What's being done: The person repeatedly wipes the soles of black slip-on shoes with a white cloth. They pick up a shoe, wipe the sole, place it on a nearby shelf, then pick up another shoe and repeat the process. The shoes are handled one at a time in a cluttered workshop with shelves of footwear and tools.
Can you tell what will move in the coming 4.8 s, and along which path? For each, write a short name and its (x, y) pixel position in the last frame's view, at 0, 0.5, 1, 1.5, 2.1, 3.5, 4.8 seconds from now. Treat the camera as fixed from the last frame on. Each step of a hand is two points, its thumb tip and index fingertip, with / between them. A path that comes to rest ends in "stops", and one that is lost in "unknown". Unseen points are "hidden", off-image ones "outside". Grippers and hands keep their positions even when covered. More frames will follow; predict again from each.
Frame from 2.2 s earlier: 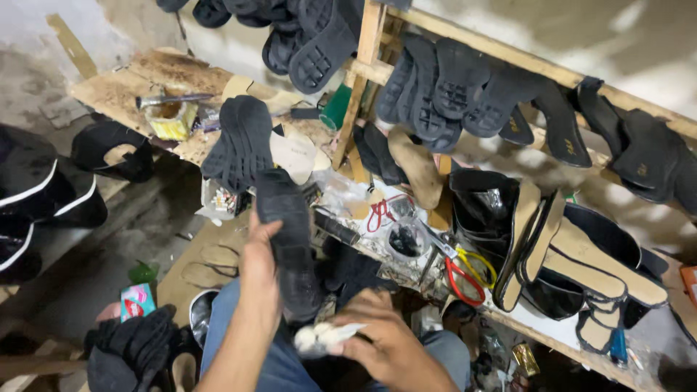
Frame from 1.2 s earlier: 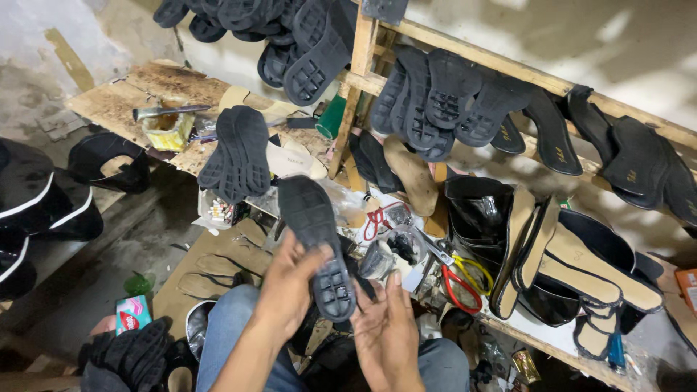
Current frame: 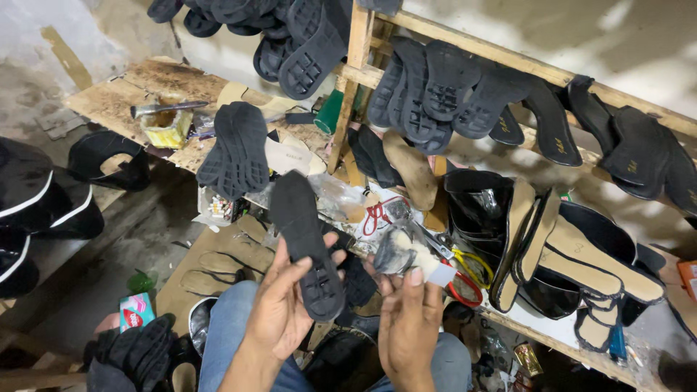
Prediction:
white cloth: (411, 258) (368, 257) (394, 277) (543, 106) (453, 262) (423, 252) (379, 271)
black rubber shoe sole: (306, 245) (304, 225) (315, 225) (505, 102) (493, 99) stops
black rubber shoe sole: (223, 151) (223, 151) (223, 151) (223, 151) (229, 153) (348, 290) (346, 307)
left hand: (302, 260)/(308, 225) (291, 247)/(313, 218) (228, 220)/(251, 177) (290, 242)/(298, 222) (226, 168)/(216, 158) (349, 285)/(340, 253) (345, 303)/(336, 253)
right hand: (418, 275)/(407, 256) (336, 305)/(377, 250) (368, 298)/(409, 266) (481, 134)/(562, 96) (444, 271)/(448, 260) (416, 256)/(425, 261) (370, 286)/(375, 271)

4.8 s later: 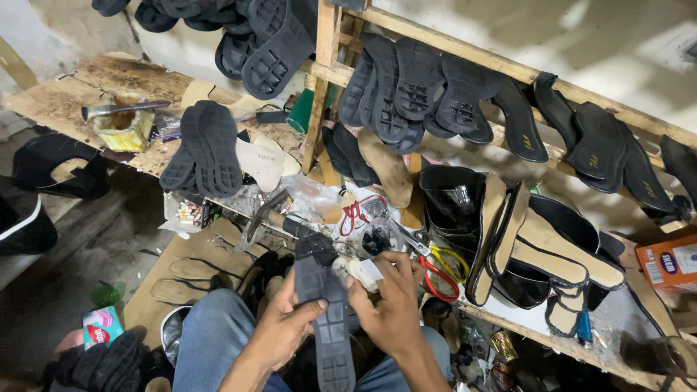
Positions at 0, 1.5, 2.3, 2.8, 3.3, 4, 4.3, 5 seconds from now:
white cloth: (357, 272) (360, 255) (355, 263) (339, 285) (315, 324) (312, 322) (317, 314) (314, 285)
black rubber shoe sole: (325, 310) (311, 315) (308, 304) (314, 290) (304, 265) (293, 265) (296, 275) (303, 284)
left hand: (325, 305)/(314, 255) (307, 291)/(325, 260) (291, 274)/(327, 263) (285, 259)/(330, 248) (269, 243)/(310, 225) (243, 243)/(294, 220) (240, 252)/(308, 234) (253, 254)/(316, 241)
right hand: (349, 287)/(353, 272) (357, 266)/(358, 255) (347, 276)/(345, 270) (333, 294)/(333, 287) (315, 338)/(311, 314) (320, 337)/(318, 312) (322, 329)/(320, 309) (319, 307)/(318, 291)

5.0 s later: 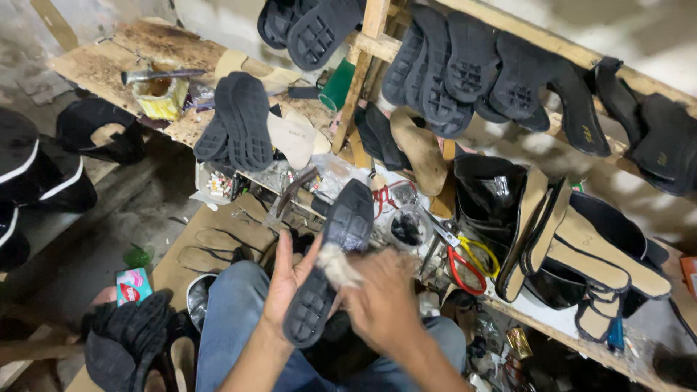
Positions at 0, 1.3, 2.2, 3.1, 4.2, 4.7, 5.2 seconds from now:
white cloth: (339, 266) (409, 243) (374, 261) (374, 253) (433, 184) (414, 207) (448, 203)
black rubber shoe sole: (330, 264) (358, 257) hidden (318, 241) (362, 249) (319, 244) (372, 225)
left hand: (281, 230)/(344, 221) (342, 275)/(349, 239) (347, 274)/(363, 246) (309, 207)/(315, 205) (340, 291)/(331, 240) (306, 249)/(321, 242) (374, 254)/(382, 217)
right hand: (343, 287)/(342, 271) (410, 255)/(396, 261) (346, 295)/(393, 241) (345, 326)/(387, 247) (438, 208)/(434, 180) (386, 245)/(422, 199) (437, 227)/(450, 199)

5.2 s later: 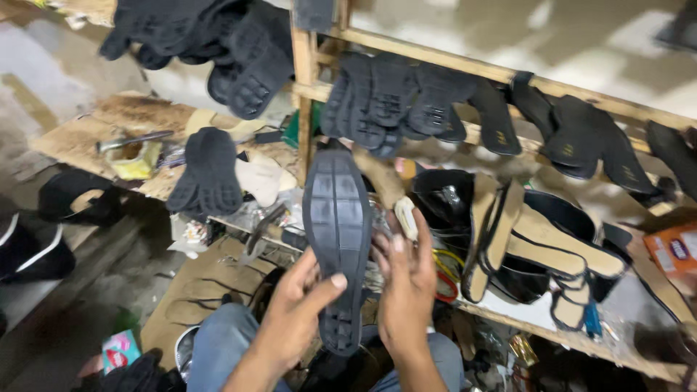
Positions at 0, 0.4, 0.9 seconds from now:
white cloth: (406, 218) (396, 207) (384, 238)
black rubber shoe sole: (338, 248) (340, 287) (294, 257)
left hand: (341, 275)/(347, 240) (346, 307)/(338, 278) (289, 265)/(299, 236)
right hand: (397, 241)/(409, 214) (403, 225)/(402, 208) (380, 258)/(391, 236)

